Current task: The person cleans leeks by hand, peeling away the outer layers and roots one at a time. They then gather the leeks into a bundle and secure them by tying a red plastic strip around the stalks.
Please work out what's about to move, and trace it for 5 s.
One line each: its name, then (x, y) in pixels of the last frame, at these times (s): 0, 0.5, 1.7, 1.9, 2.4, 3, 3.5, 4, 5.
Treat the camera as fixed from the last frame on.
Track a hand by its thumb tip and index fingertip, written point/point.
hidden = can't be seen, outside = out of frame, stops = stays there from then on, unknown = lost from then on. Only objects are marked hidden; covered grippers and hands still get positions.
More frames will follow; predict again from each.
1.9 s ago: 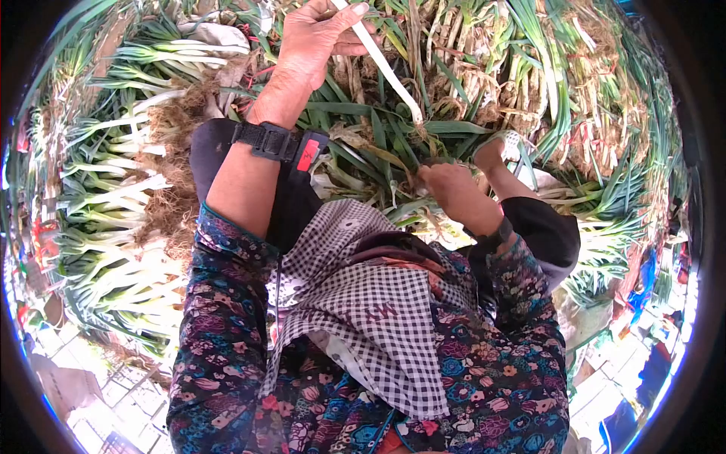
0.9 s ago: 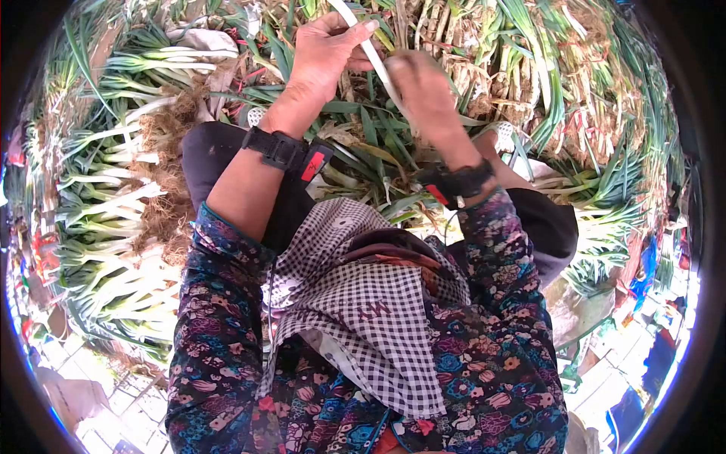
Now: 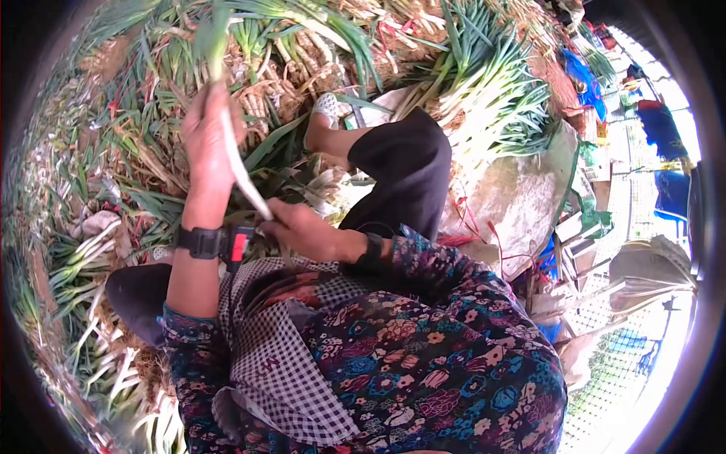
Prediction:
thick leek with green leaves: hidden hidden (146, 163) (146, 153) (153, 162) (141, 172) (130, 203) (123, 178) (137, 130)
left hand: (220, 87)/(233, 81) (184, 134)/(198, 129) (82, 221)/(90, 211) (82, 216)/(91, 206) (134, 169)/(143, 168) (127, 159)/(128, 153) (89, 177)/(96, 166) (96, 171)/(89, 152) (212, 238)/(212, 207)
right hand: (268, 224)/(267, 216) (504, 99)/(504, 96) (167, 179)/(171, 178) (173, 176)/(175, 172) (194, 212)/(202, 213) (139, 174)/(126, 136) (260, 228)/(252, 222) (168, 228)/(171, 228) (172, 155)/(172, 166)

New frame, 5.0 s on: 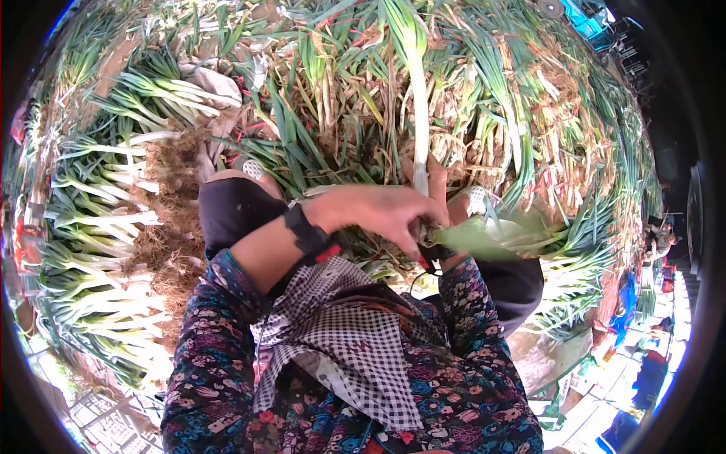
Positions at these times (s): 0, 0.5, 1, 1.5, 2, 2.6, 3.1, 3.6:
thick leek with green leaves: (420, 100) (366, 107) (373, 112) (385, 96) (349, 102) (338, 126) (348, 123) (341, 121)
left hand: (415, 249)/(432, 227) (389, 80)/(391, 80) (407, 95)/(404, 95) (402, 142)/(414, 130) (297, 40)/(345, 43) (286, 28)/(332, 40) (302, 24)/(363, 42) (278, 33)/(321, 40)
right hand: (430, 154)/(415, 157) (363, 189)/(371, 186) (358, 193)/(361, 180) (393, 190)/(382, 176) (420, 147)/(407, 138) (388, 180)/(367, 186) (384, 189)/(385, 193) (422, 241)/(424, 242)

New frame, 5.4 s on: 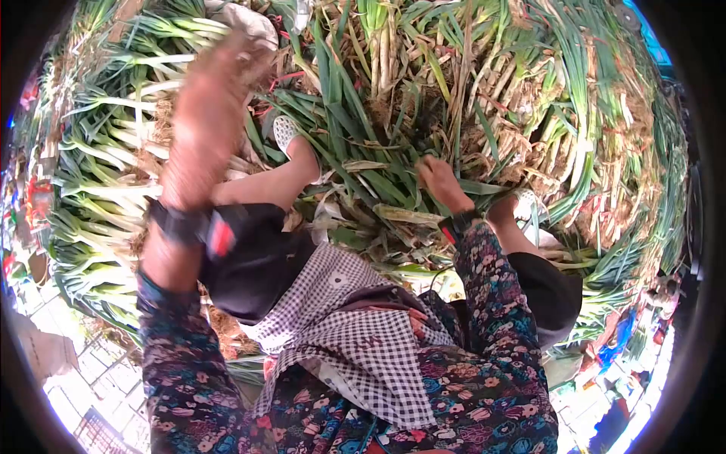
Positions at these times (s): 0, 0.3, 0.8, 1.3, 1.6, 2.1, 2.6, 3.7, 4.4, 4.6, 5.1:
large leek with broad leaves: (388, 59) (388, 59) (385, 29) (408, 106) (506, 155) (465, 132) (464, 146) (448, 140) (433, 126) (449, 142) (461, 148)
left hand: (234, 54)/(240, 28) (320, 73)/(334, 67) (320, 87)/(339, 97) (412, 109)/(413, 118) (465, 108)/(450, 109) (486, 71)/(481, 51) (481, 87)/(479, 66) (479, 90)/(477, 76) (441, 14)/(460, 13) (489, 61)/(497, 54) (504, 77)/(506, 74)
right hand: (419, 167)/(418, 169) (389, 102)/(394, 101) (393, 88)/(391, 84) (432, 197)/(423, 194) (526, 279)/(512, 278) (471, 251)/(485, 234) (509, 178)/(496, 170) (459, 133)/(458, 111) (461, 221)/(468, 213) (452, 187)/(471, 172) (455, 179)/(483, 167)

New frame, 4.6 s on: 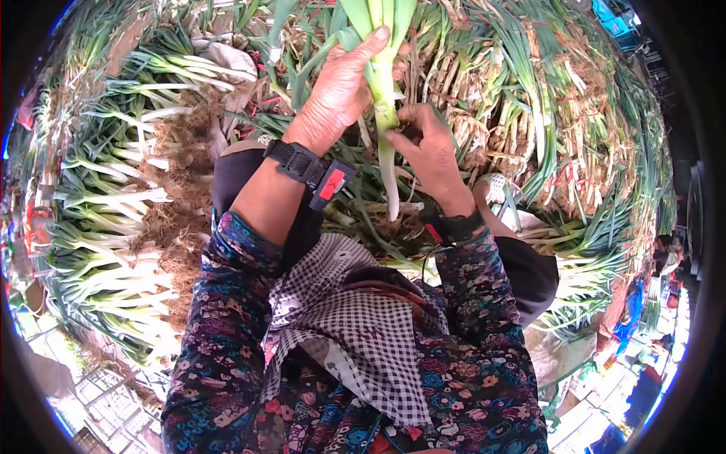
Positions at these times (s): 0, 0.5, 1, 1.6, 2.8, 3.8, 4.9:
large leek with broad leaves: (385, 104) (395, 108) (390, 98) (383, 90) (392, 70) outside (362, 10)
left hand: (380, 30)/(393, 29) (396, 38)/(407, 42) (371, 23)/(384, 28) (338, 12)/(362, 14) (364, 32)/(401, 42) (391, 50)/(367, 44) (322, 35)/(328, 47)
right hand: (393, 135)/(406, 121) (393, 127)/(411, 112) (396, 119)/(404, 96) (400, 112)/(409, 106) (393, 164)/(396, 156) (405, 131)/(419, 122) (404, 151)/(412, 133)

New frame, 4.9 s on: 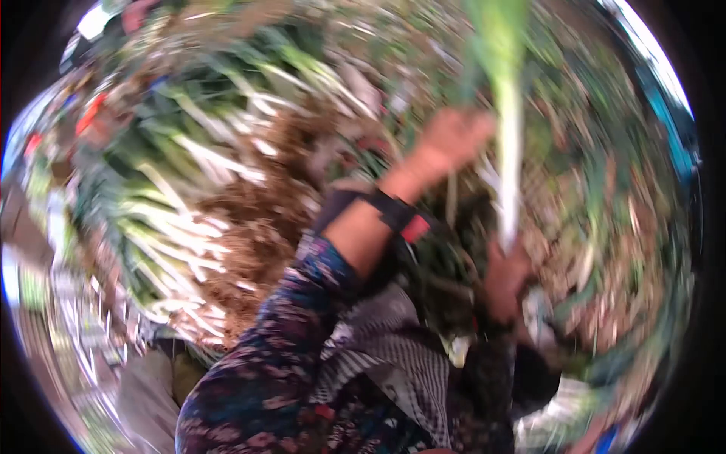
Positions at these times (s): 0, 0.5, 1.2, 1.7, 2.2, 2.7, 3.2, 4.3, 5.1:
large leek with broad leaves: (509, 119) (487, 186) (482, 180) (488, 197) (467, 189) (464, 168) (454, 163) (292, 23) hidden
leek with pale green leaves: hidden hidden hidden hidden (460, 167) (460, 167) (460, 167) (460, 167) (485, 172)
left hand: (491, 138)/(485, 146) (510, 136)/(516, 161) (497, 97)/(503, 123) (517, 124)/(541, 153) (485, 92)/(504, 118) (484, 110)/(491, 131) (466, 106)/(466, 113) (285, 27)/(286, 13) (314, 217)/(312, 203)
right hand: (493, 248)/(506, 236) (477, 215)/(467, 210) (462, 298)/(461, 284) (467, 221)/(462, 224) (458, 303)/(460, 295) (450, 278)/(453, 273) (484, 299)/(482, 291) (461, 258)/(462, 254) (476, 223)/(470, 229)

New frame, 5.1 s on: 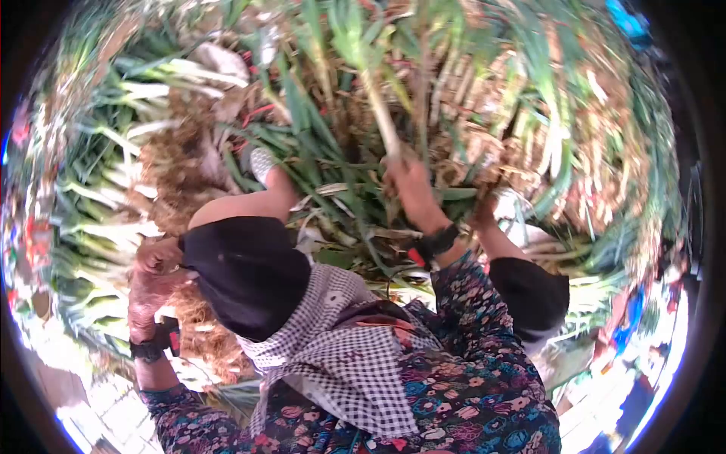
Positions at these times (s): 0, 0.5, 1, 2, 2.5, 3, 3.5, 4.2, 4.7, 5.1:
leek with pale green leaves: (373, 96) (447, 232) (413, 189) (367, 125) (440, 173) (420, 159) (420, 155) (452, 116) (385, 112) (355, 153)
left hand: (189, 271)/(179, 259) (330, 129)/(316, 93) (395, 116)/(404, 103) (316, 88)/(327, 75) (443, 196)/(447, 159) (433, 168)/(408, 114) (419, 154)/(401, 142) (404, 169)/(403, 156) (425, 143)/(426, 129) (307, 72)/(352, 54)
right hand: (386, 164)/(383, 172) (458, 319)/(450, 310) (425, 294)/(432, 276) (438, 237)/(440, 224) (425, 263)/(423, 256) (409, 254)/(418, 249) (414, 252)/(423, 241) (453, 225)/(460, 216) (442, 214)/(452, 197) (397, 232)/(414, 202)

